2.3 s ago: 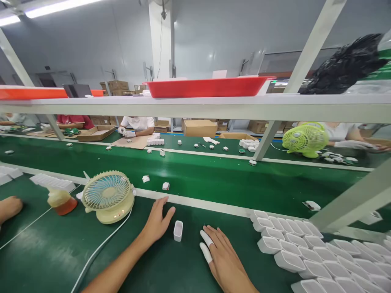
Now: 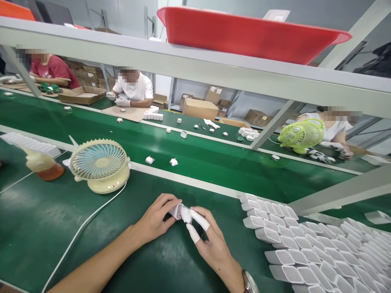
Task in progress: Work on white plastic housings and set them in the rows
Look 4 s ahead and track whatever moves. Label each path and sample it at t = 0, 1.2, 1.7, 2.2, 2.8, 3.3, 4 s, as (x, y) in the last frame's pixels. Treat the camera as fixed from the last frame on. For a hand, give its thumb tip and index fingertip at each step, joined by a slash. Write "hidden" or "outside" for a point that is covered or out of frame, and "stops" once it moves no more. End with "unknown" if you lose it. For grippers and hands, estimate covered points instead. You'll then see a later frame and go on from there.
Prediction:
white plastic housing: (177, 212) (183, 217) (185, 215) (184, 217) (186, 215) (186, 216) (187, 196)
left hand: (176, 214)/(183, 200) (180, 225)/(185, 211) (180, 221)/(184, 219) (184, 226)/(185, 205) (185, 230)/(186, 204) (186, 218)/(182, 203) (179, 196)/(174, 190)
right hand: (193, 224)/(189, 208) (192, 226)/(183, 213) (190, 227)/(184, 211) (186, 228)/(184, 209) (186, 228)/(187, 205) (187, 225)/(181, 216) (195, 218)/(193, 207)

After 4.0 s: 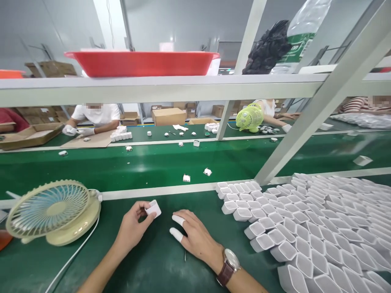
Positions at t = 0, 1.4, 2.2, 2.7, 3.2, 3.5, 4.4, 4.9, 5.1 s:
white plastic housing: (154, 209) (193, 178) stops
white plastic housing: (229, 208) (229, 208) (229, 208) (221, 200) (142, 212) (143, 216) (152, 224) (154, 227) (155, 227)
small white-capped circuit module: (186, 178) (180, 189) (158, 216) (158, 216) (158, 216) (158, 216) (163, 225) (162, 227) (161, 228)
left hand: (154, 211)/(149, 207) (179, 189)/(183, 185) (216, 217)/(224, 209) (218, 204)/(218, 203) (146, 214)/(146, 209) (146, 222)/(143, 200) (151, 228)/(151, 204) (153, 231)/(154, 207) (153, 231)/(155, 207)
right hand: (174, 227)/(170, 217) (180, 225)/(172, 220) (178, 230)/(173, 220) (178, 229)/(173, 223) (177, 221)/(171, 216) (157, 224)/(159, 211) (171, 231)/(161, 215) (171, 235)/(161, 217) (171, 235)/(160, 217)

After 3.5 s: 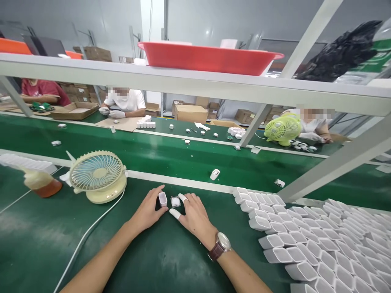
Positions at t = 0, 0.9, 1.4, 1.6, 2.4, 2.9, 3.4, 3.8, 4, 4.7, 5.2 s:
white plastic housing: (162, 199) (171, 207) (173, 210) (173, 210) (180, 215) (175, 217) (171, 219) (179, 214) (178, 213) (180, 214) (183, 214)
small white-capped circuit module: (175, 201) (183, 210) (181, 212) (181, 212) (181, 216) hidden hidden hidden hidden hidden (183, 218)
left hand: (164, 204)/(164, 185) (169, 210)/(173, 190) (170, 213)/(176, 192) (171, 213)/(176, 193) (177, 221)/(181, 205) (180, 221)/(180, 207) (179, 222)/(179, 214) (179, 221)/(180, 203) (180, 220)/(180, 205) (181, 215)/(180, 206) (180, 220)/(178, 205)
right hand: (174, 208)/(178, 198) (189, 217)/(184, 201) (188, 221)/(184, 202) (189, 221)/(184, 202) (186, 221)/(180, 207) unknown

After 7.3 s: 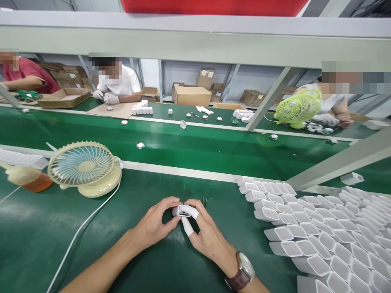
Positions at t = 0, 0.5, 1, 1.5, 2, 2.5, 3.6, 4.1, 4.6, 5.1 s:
white plastic housing: (182, 211) (180, 208) (178, 179) (208, 160) stops
white plastic housing: hidden hidden outside outside outside (220, 193) (167, 192) (169, 194) (172, 203) (172, 205)
small white-capped circuit module: (141, 146) (141, 146) (141, 146) (141, 146) (141, 146) (141, 146) (183, 150) (167, 187) (166, 224) (162, 219)
left hand: (178, 216)/(178, 200) (176, 212)/(180, 201) (169, 177)/(170, 173) (206, 165)/(207, 150) outside (221, 203)/(221, 203) (170, 199)/(168, 179) (169, 199)/(169, 179) (172, 205)/(172, 185) (174, 208)/(175, 188)
right hand: (187, 218)/(179, 207) (187, 216)/(182, 201) (180, 223)/(174, 216) (173, 229)/(174, 224) (173, 219)/(173, 214) (183, 224)/(176, 218) (184, 155)/(186, 152) (186, 187)/(181, 174) (189, 213)/(184, 197) (187, 215)/(182, 198)

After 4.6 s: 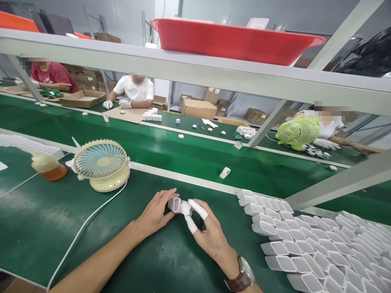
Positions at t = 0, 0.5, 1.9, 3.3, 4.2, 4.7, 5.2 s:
white plastic housing: (175, 205) (175, 207) (181, 211) (179, 213) (179, 211) stops
left hand: (175, 208)/(177, 188) (176, 211)/(180, 191) (176, 217)/(180, 213) (178, 218)/(178, 207) (177, 218)/(178, 206) (178, 213)/(175, 198) (181, 216)/(180, 203)
right hand: (191, 215)/(189, 199) (189, 218)/(187, 200) (187, 220)/(181, 209) (183, 224)/(180, 208) (184, 220)/(184, 208) (186, 222)/(182, 203) (184, 220)/(181, 205)

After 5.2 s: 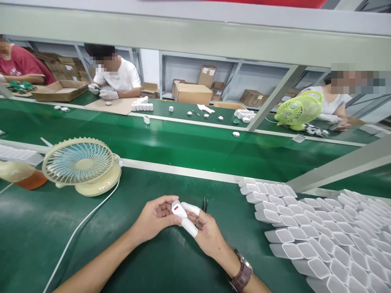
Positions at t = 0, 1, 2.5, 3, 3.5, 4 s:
white plastic housing: (179, 210) (170, 197) (184, 184) (184, 153) (208, 156) (208, 156)
white plastic housing: hidden hidden (251, 181) (251, 181) (245, 179) (219, 175)
left hand: (179, 217)/(179, 200) (168, 203)/(168, 188) (171, 182)/(169, 177) (175, 151)/(171, 148) (242, 186)/(255, 182) (220, 178)/(218, 178)
right hand: (183, 222)/(179, 203) (191, 208)/(190, 190) (192, 213)/(187, 203) (183, 215)/(183, 206) (183, 216)/(183, 211) (190, 213)/(182, 210)

